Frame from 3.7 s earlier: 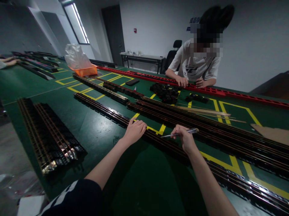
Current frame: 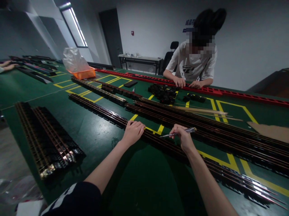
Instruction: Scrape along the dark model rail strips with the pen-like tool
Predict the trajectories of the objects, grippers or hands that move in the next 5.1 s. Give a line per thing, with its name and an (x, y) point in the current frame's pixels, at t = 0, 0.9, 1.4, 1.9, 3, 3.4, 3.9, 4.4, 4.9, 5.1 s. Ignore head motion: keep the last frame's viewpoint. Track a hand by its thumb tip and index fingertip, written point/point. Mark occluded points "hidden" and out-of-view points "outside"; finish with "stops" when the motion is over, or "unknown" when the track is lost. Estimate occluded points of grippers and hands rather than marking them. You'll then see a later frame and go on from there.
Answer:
pen-like metal tool: (179, 133) (178, 133) (175, 133) (178, 133) (182, 134) (181, 134) (182, 133) (180, 131) (182, 137) (184, 139)
long dark model rail strip: (149, 136) (148, 136) (145, 134) (144, 133) (144, 133) (144, 134) (144, 134) (140, 132) (134, 129) (134, 129)
left hand: (143, 126)/(144, 129) (150, 129)/(151, 131) (145, 127)/(146, 129) (144, 126)/(145, 129) (144, 126)/(145, 129) (144, 126)/(145, 129) (144, 126)/(145, 129) (153, 132)/(154, 132) (158, 134)/(159, 135) (158, 133)/(158, 136)
right hand: (174, 130)/(174, 134) (173, 130)/(173, 134) (169, 129)/(169, 134) (174, 130)/(173, 135) (177, 130)/(178, 135) (176, 131)/(176, 135) (177, 130)/(178, 135) (173, 128)/(173, 133) (173, 132)/(175, 138) (175, 135)/(175, 140)

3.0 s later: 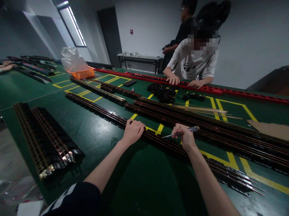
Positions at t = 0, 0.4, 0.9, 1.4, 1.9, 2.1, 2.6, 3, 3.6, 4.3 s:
pen-like metal tool: (182, 133) (180, 133) (181, 132) (180, 130) (182, 136) (184, 138) (189, 139) (194, 139) (196, 139) (197, 140)
long dark model rail strip: (144, 133) (144, 133) (144, 133) (139, 132) (133, 128) stops
left hand: (143, 125)/(145, 129) (143, 126)/(145, 128) (143, 126)/(145, 128) (152, 131)/(154, 132) (158, 133)/(158, 134) (158, 133)/(158, 135) (157, 133)/(158, 136) (158, 133)/(158, 136) (158, 133)/(158, 136) (166, 140)/(167, 138)
right hand: (177, 130)/(177, 134) (175, 130)/(176, 134) (176, 129)/(178, 134) (173, 127)/(172, 132) (173, 131)/(174, 137) (174, 134)/(175, 139) (180, 134)/(179, 140) (186, 135)/(186, 141) (188, 136)/(190, 141) (188, 137)/(190, 143)

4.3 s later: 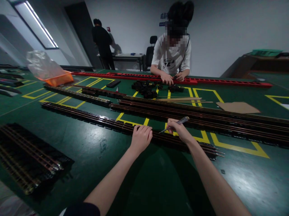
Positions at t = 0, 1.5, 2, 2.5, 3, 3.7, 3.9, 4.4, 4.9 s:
pen-like metal tool: (175, 125) (177, 126) (178, 125) (178, 126) (177, 126) (180, 126) (181, 126) stops
long dark model rail strip: (119, 127) (112, 124) (113, 124) (112, 123) (108, 122) (107, 122) stops
left hand: (151, 131)/(153, 129) (142, 125)/(144, 128) (144, 126)/(145, 126) (153, 129)/(154, 130) (149, 127)/(150, 129) (145, 126)/(146, 128) (144, 126)/(146, 128) (151, 129)/(152, 129) (158, 131)/(158, 130)
right hand: (167, 124)/(170, 129) (170, 125)/(173, 129) (171, 124)/(173, 128) (171, 124)/(172, 129) (169, 124)/(170, 130) (172, 125)/(175, 130) stops

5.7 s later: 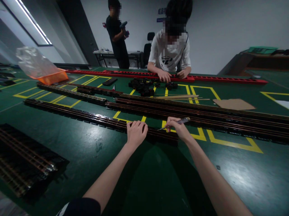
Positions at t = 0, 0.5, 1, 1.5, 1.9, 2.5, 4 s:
pen-like metal tool: (174, 125) (180, 123) (178, 124) (178, 123) (180, 124) (186, 126) (198, 128)
long dark model rail strip: (96, 118) (95, 118) (96, 118) (96, 118) (96, 119) (95, 119) (87, 120)
left hand: (146, 125)/(146, 127) (144, 124)/(145, 126) (145, 125)/(145, 127) (155, 133)/(156, 129) unknown
right hand: (167, 123)/(168, 128) (172, 123)/(174, 127) (171, 122)/(174, 126) (170, 121)/(170, 127) (172, 122)/(173, 128) (177, 124)/(178, 130) (184, 122)/(179, 127)

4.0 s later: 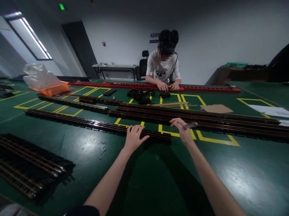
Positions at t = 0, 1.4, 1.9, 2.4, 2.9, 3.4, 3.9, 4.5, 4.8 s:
pen-like metal tool: (186, 127) (179, 147) (185, 149) (185, 146) (183, 147) (191, 149) (189, 149) (191, 149) (197, 150)
long dark model rail strip: (94, 125) (107, 132) (106, 134) (114, 135) (118, 135) (125, 135) (132, 135) (145, 136) (157, 139)
left hand: (147, 135)/(144, 127) (157, 139)/(156, 132) (152, 138)/(149, 131) (152, 138)/(149, 130) (151, 138)/(147, 129) (151, 137)/(146, 128) (152, 138)/(147, 128) (150, 136)/(145, 127) (150, 136)/(144, 126)
right hand: (175, 123)/(172, 128) (177, 145)/(176, 138) (179, 147)/(181, 141) (178, 145)/(181, 140) (178, 146)/(180, 139) (188, 148)/(184, 140) (179, 145)/(181, 140) (182, 144)/(185, 139) (191, 147)/(190, 139)

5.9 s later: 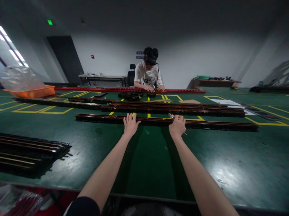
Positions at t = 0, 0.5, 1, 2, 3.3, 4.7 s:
pen-like metal tool: (177, 124) (173, 123) (173, 124) (177, 119) (184, 121) hidden
long dark model rail strip: (161, 122) (164, 121) (169, 121) (173, 118) (168, 114) (168, 114)
left hand: (140, 120)/(136, 114) (139, 120)/(136, 114) (138, 120)/(136, 115) (140, 115)/(138, 112) (144, 133)/(145, 129) (73, 138)/(69, 139)
right hand: (173, 122)/(173, 117) (169, 121)/(168, 118) (166, 122)/(168, 119) (176, 118)/(175, 116) (188, 118)/(187, 116) unknown

